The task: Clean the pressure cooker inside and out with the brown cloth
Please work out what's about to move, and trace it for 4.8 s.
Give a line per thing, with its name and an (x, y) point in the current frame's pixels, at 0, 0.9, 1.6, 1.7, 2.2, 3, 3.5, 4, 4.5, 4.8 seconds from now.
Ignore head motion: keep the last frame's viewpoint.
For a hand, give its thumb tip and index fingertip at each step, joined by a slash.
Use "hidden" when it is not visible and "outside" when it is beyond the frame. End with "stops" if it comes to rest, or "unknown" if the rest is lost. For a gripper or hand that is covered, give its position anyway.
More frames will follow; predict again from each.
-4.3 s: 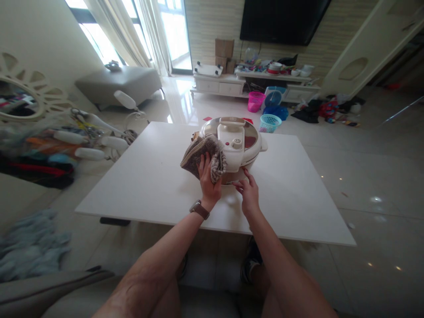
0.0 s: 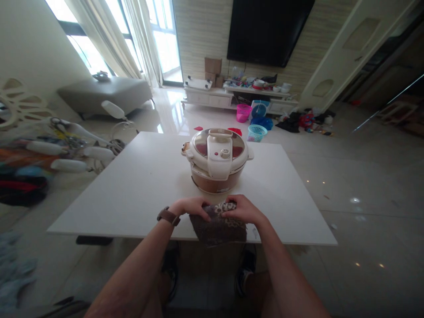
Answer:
brown patterned cloth: (218, 222) (274, 184) (241, 149) (244, 147) (232, 174) (234, 189) (241, 183) (225, 190) (235, 184) (224, 191)
left hand: (211, 220)/(213, 216) (207, 185)/(210, 187) (206, 188)/(209, 191) (204, 187)/(207, 190) (203, 187)/(205, 190) (191, 176)/(194, 175) (192, 177)/(193, 174) (187, 175)/(188, 173) (189, 175)/(190, 175) (194, 171)/(194, 175)
right hand: (222, 216)/(228, 210) (274, 179)/(274, 178) (240, 150)/(238, 149) (243, 149)/(242, 146) (226, 186)/(233, 173) (234, 180)/(231, 183) (239, 180)/(238, 182) (220, 188)/(220, 187) (227, 184)/(227, 183) (218, 189)/(219, 188)

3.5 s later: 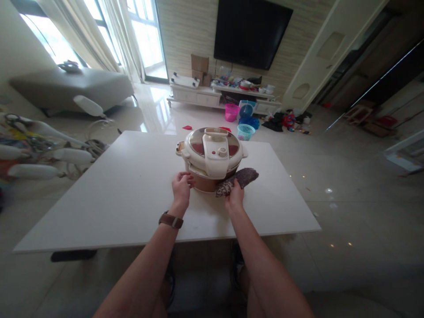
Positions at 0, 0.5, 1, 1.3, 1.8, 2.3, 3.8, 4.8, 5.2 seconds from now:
brown patterned cloth: (237, 181) (222, 189) (231, 182) (221, 189) (229, 188) (228, 188) (230, 188) (246, 178) (240, 177)
cream and brown pressure cooker: (213, 158) (213, 158) (213, 158) (213, 158) (213, 158) (213, 158) (213, 158) (206, 162) (198, 164)
left hand: (189, 178)/(189, 175) (184, 176)/(184, 173) (186, 175)/(187, 176) (191, 171)/(190, 175) (197, 174)/(200, 181) (203, 174)/(206, 182) (214, 183)/(216, 182) (190, 179)/(195, 183) (164, 184)/(165, 184)
right hand: (235, 178)/(234, 180) (217, 186)/(217, 186) (224, 182)/(224, 182) (216, 188)/(216, 187) (227, 184)/(227, 184) (227, 185)/(226, 184) (226, 186)/(226, 184) (246, 175)/(244, 174) (235, 172)/(235, 171)

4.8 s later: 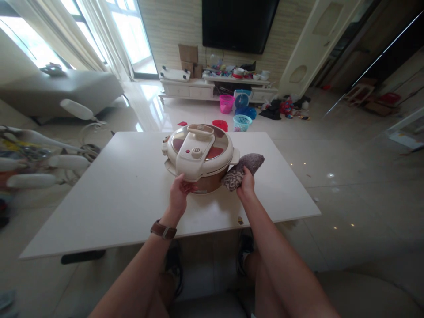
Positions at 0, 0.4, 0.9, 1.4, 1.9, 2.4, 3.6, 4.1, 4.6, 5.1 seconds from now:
brown patterned cloth: (242, 170) (236, 169) (233, 171) (228, 185) (228, 185) (223, 186) (136, 165) (195, 149) (172, 153) (191, 150)
cream and brown pressure cooker: (201, 156) (193, 159) (192, 159) (206, 154) (208, 154) stops
left hand: (184, 174)/(190, 178) (158, 182)/(160, 181) (195, 188)/(179, 180) (193, 176)/(179, 162) (201, 184)/(189, 168) (187, 187)/(192, 191) (160, 168)/(158, 167) (210, 172)/(206, 147) (185, 162)/(179, 151) (202, 170)/(200, 150)
right hand: (243, 166)/(241, 165) (230, 164)/(230, 163) (228, 166)/(230, 165) (224, 176)/(228, 177) (223, 177)/(227, 176) (224, 179)/(226, 177) (195, 196)/(197, 197) (206, 189)/(207, 188) (214, 184)/(214, 183) (212, 183)/(213, 183)

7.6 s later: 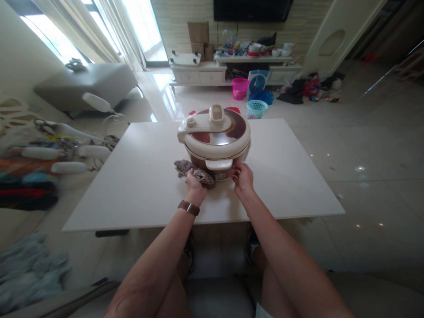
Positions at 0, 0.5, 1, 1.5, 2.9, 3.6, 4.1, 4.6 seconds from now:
brown patterned cloth: (194, 173) (197, 170) (195, 170) (215, 182) (182, 155) (188, 164) (191, 172) (196, 176)
left hand: (193, 168)/(199, 165) (197, 169)/(200, 167) (201, 168)/(203, 166) (218, 179)/(221, 179) (193, 158)/(191, 158) (194, 162)/(194, 164) (194, 170)/(196, 171) (198, 177)/(199, 177)
right hand: (236, 166)/(237, 165) (234, 167)/(236, 166) (233, 167)/(234, 167) (243, 165)/(243, 165) (238, 167)/(239, 167) (234, 168)/(235, 168) (218, 178)/(211, 184) (212, 176)/(200, 178)

